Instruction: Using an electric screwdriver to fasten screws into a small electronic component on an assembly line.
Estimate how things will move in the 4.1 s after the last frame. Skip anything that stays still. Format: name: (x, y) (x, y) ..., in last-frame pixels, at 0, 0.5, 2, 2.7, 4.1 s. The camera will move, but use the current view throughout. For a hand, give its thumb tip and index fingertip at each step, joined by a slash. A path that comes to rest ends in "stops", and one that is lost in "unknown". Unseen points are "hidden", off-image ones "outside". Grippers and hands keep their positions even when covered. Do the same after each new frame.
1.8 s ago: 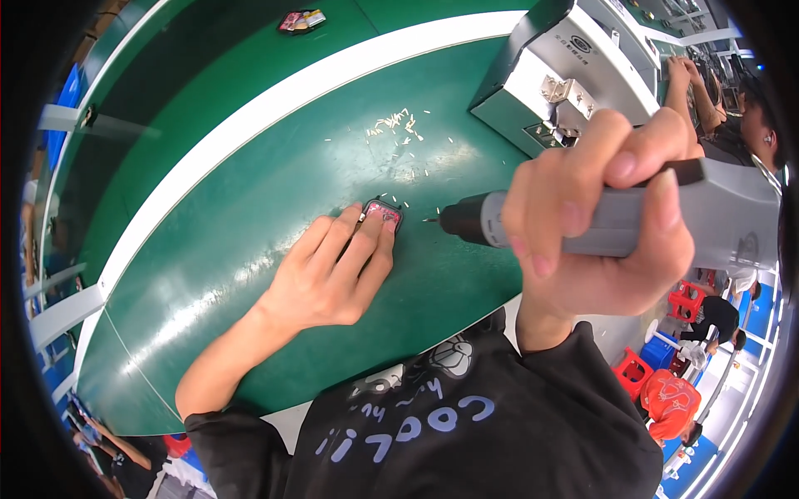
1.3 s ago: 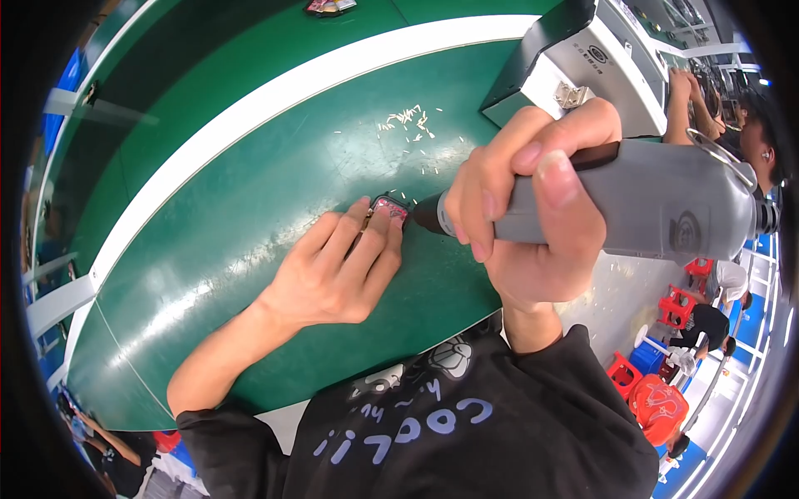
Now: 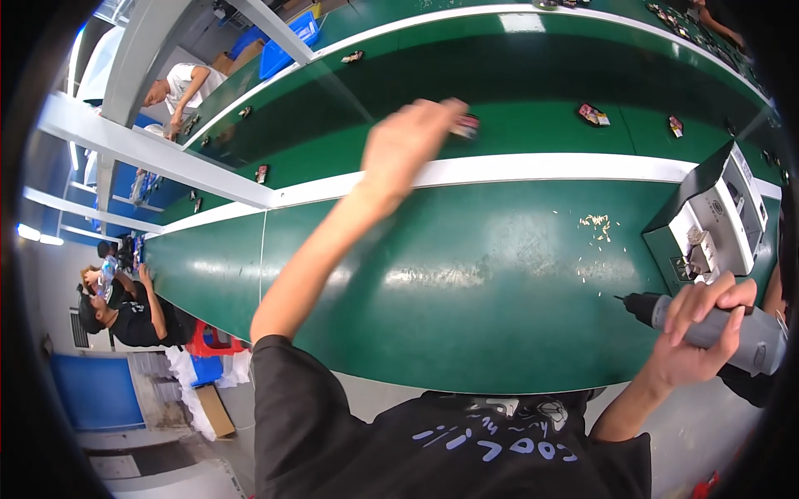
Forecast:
gray electric screwdriver: (709, 327) (763, 326) (676, 309) (669, 306) (726, 330)
small black and pink electronic component: (463, 125) (537, 126) stops
small black and pink electronic component: hidden hidden (563, 281) (564, 280) (496, 114)
left hand: (446, 128)/(459, 109) (261, 164)/(261, 165) (539, 296)/(545, 291) (537, 297)/(553, 288) (381, 135)/(373, 115)

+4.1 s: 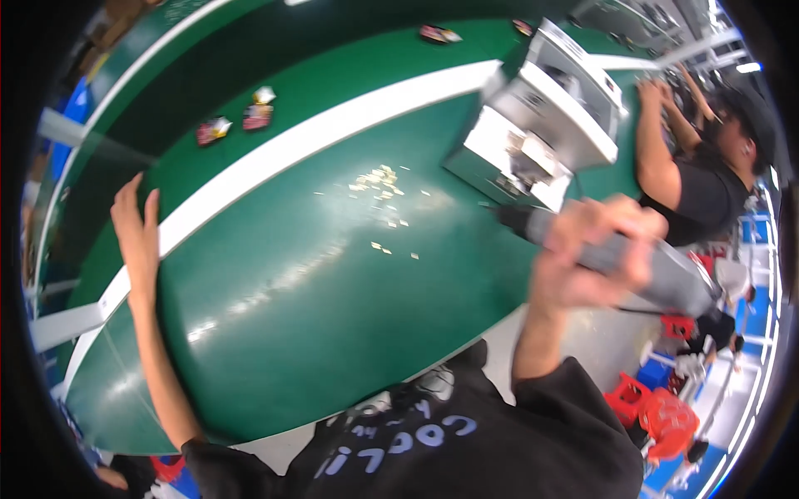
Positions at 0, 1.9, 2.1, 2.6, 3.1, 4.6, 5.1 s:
gray electric screwdriver: (612, 253) (647, 172) (616, 127) (509, 344) (499, 369) (402, 366) (403, 364)
small black and pink electronic component: hidden (118, 212) (206, 300) (240, 337) (271, 340) (305, 324) (306, 324)
left hand: (156, 187)/(144, 169) (141, 241)/(123, 208) (228, 310)/(212, 273) (274, 347)/(266, 311) (295, 336)/(297, 320) (326, 334)/(326, 319) (330, 335)/(326, 321)
right hand: (647, 248)/(635, 229) (685, 120)/(644, 119) (622, 72)/(578, 84) (620, 360)/(574, 330) (606, 420)/(566, 372) (470, 381)/(408, 342) (460, 380)/(415, 342)

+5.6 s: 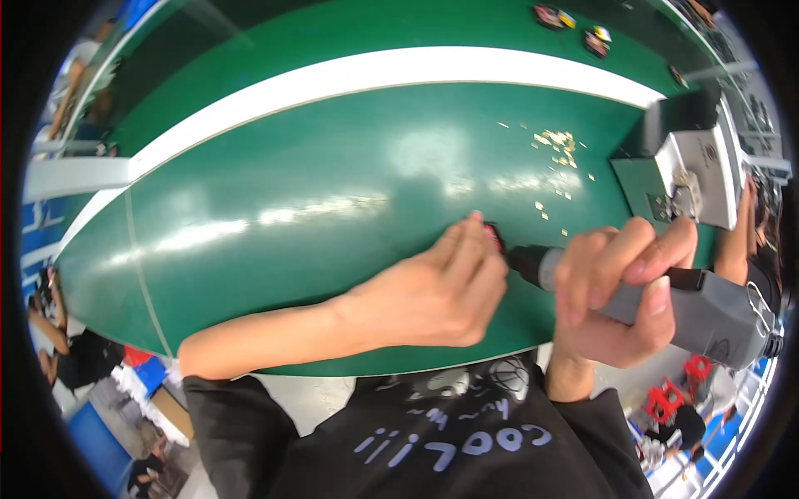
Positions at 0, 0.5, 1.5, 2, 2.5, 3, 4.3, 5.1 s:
gray electric screwdriver: (643, 297) (656, 344) (767, 261) (754, 232) (717, 296) (705, 291) (662, 264) (659, 304)
small black and pink electronic component: (491, 238) (457, 140) (523, 7) stops
small black and pink electronic component: hidden hidden hidden hidden (445, 212) (454, 219) (473, 227) (473, 165)
left hand: (461, 277)/(473, 252) (420, 178)/(436, 153) (114, 126)/(112, 118) (435, 182)/(454, 155) (441, 247)/(477, 224) (457, 244)/(469, 232) (474, 239)/(467, 241) (441, 213)/(460, 179)
right hand: (656, 291)/(644, 264) (672, 353)/(659, 306) unknown

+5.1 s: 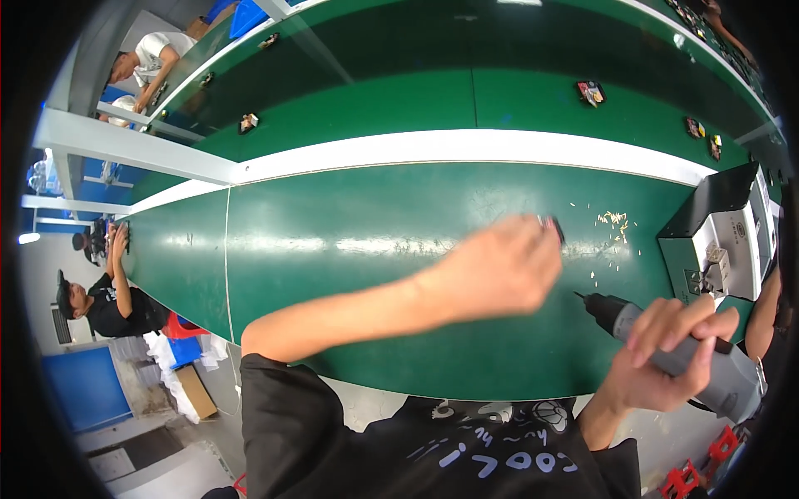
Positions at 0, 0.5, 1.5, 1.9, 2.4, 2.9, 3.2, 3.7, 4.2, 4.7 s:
gray electric screwdriver: (674, 349) (747, 368) hidden hidden hidden (777, 299) (746, 330) (700, 351) (696, 350) (687, 358)
small black and pink electronic component: (552, 231) (478, 83) (478, 83) (478, 83) (478, 83) (478, 83) (478, 83) (478, 83) hidden hidden
small black and pink electronic component: (248, 122) (338, 154) (567, 265) (565, 284) (560, 297) (563, 298) stops
left hand: (523, 265)/(543, 241) (242, 122)/(236, 112) (522, 276)/(561, 249) (522, 283)/(555, 268) (521, 308)/(550, 295) (529, 310)/(555, 300) (535, 307)/(552, 299) (541, 310)/(547, 303) stops

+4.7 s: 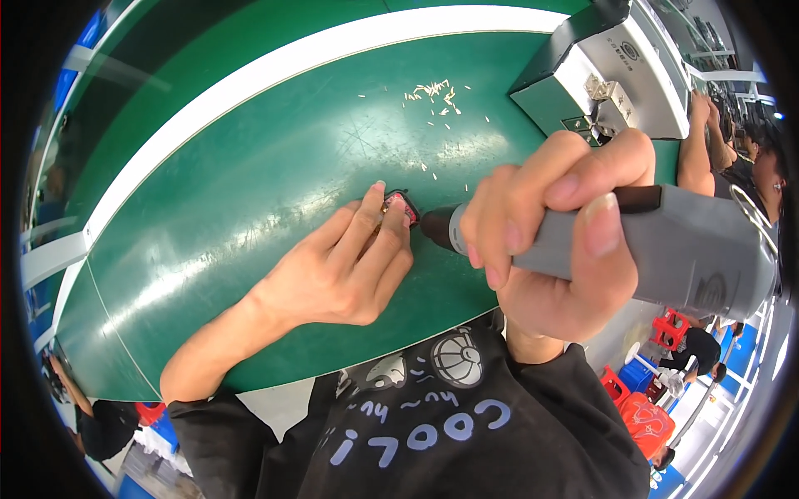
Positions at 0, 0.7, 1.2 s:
gray electric screwdriver: (599, 241) (599, 265) (607, 245)
right hand: (606, 202)/(563, 186) (533, 228)/(546, 216) (501, 199)/(531, 192)

